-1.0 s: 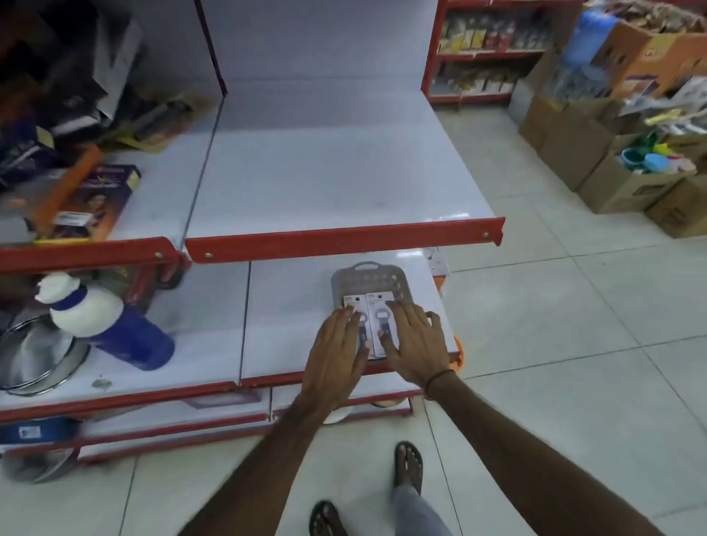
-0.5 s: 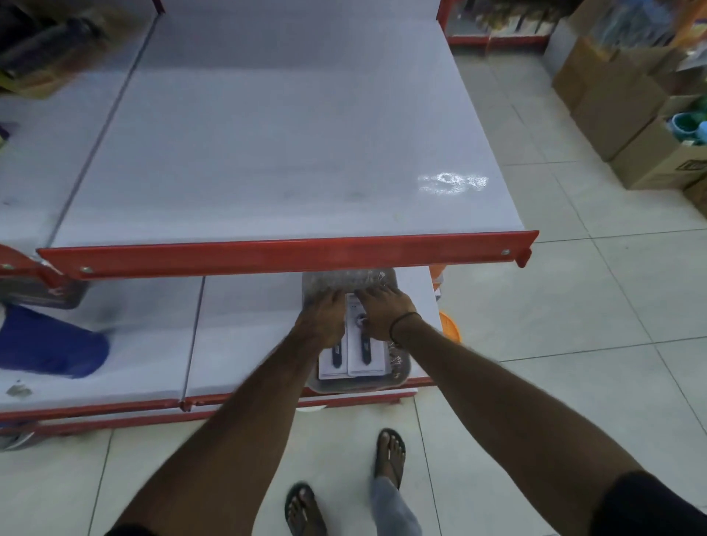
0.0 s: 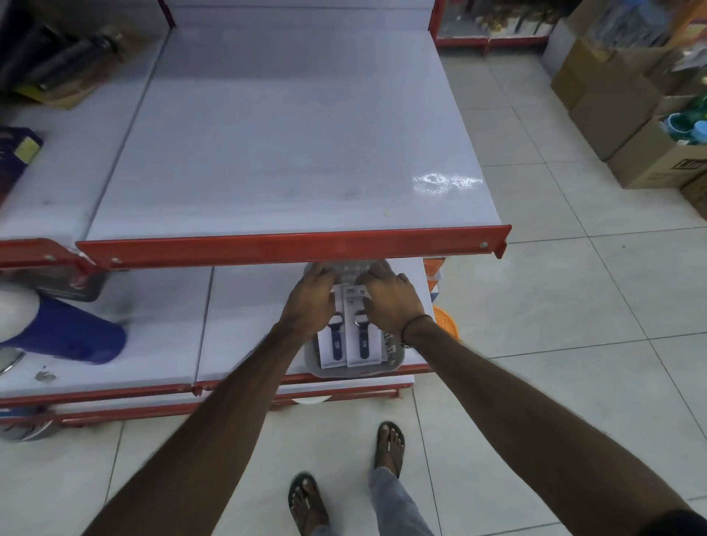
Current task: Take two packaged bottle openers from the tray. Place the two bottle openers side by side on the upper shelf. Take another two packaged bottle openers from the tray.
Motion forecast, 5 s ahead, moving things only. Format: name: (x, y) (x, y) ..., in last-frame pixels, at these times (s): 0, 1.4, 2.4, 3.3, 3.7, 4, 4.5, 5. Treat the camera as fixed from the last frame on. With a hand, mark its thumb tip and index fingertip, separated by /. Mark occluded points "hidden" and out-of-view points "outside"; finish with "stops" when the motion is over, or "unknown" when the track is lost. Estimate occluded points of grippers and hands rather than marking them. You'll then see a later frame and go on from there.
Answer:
packaged dark-handled bottle opener: (334, 333) (341, 185) (341, 195) stops
packaged dark-handled bottle opener: (362, 329) (398, 174) (392, 190) stops
packaged white-handled bottle opener: hidden (337, 332) (337, 332) (337, 332) (337, 332) (337, 334) (337, 331) (279, 375)
packaged white-handled bottle opener: hidden (368, 330) (368, 330) (368, 330) (368, 330) (367, 331) (371, 328) (361, 373)
left hand: (332, 293)/(340, 274) (328, 136)/(346, 131) (349, 172)/(344, 134) (341, 303)/(337, 285) (336, 303)/(337, 282) (340, 297)/(337, 281) (333, 289)/(337, 279) (276, 303)/(297, 284)
right hand: (369, 301)/(360, 285) (403, 113)/(387, 111) (400, 164)/(394, 139) (366, 312)/(357, 282) (361, 306)/(354, 273) (354, 308)/(351, 280) (367, 297)/(358, 288) (373, 299)/(355, 281)

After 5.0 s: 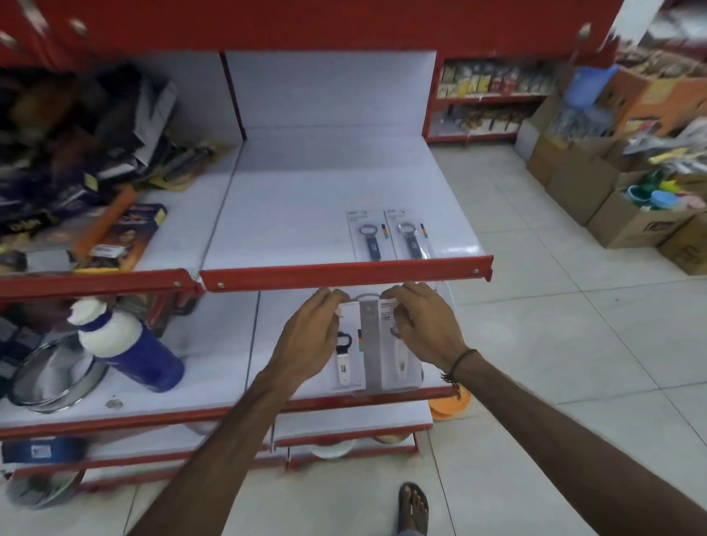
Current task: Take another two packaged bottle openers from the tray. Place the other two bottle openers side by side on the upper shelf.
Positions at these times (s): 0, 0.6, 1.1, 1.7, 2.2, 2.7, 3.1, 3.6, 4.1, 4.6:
packaged white-handled bottle opener: (344, 347) (280, 220) (283, 229) stops
packaged white-handled bottle opener: (399, 345) (345, 211) (327, 231) (327, 236) (327, 237) (327, 235) (329, 238) stops
left hand: (333, 309)/(347, 296) (274, 181)/(294, 179) (285, 210)/(288, 200) (291, 254)/(293, 221) (293, 255)/(293, 223) (295, 251)/(294, 222) (331, 258)/(331, 221) (331, 262)/(332, 225) (331, 261)/(331, 225) (370, 242)/(360, 211)
right hand: (401, 305)/(386, 295) (354, 167)/(333, 165) (322, 203)/(316, 194) (320, 254)/(321, 222) (319, 259)/(322, 221) (315, 249)/(319, 219) (377, 245)/(371, 219) (371, 253)/(370, 232) (411, 241)/(403, 212) (418, 239)/(411, 212)

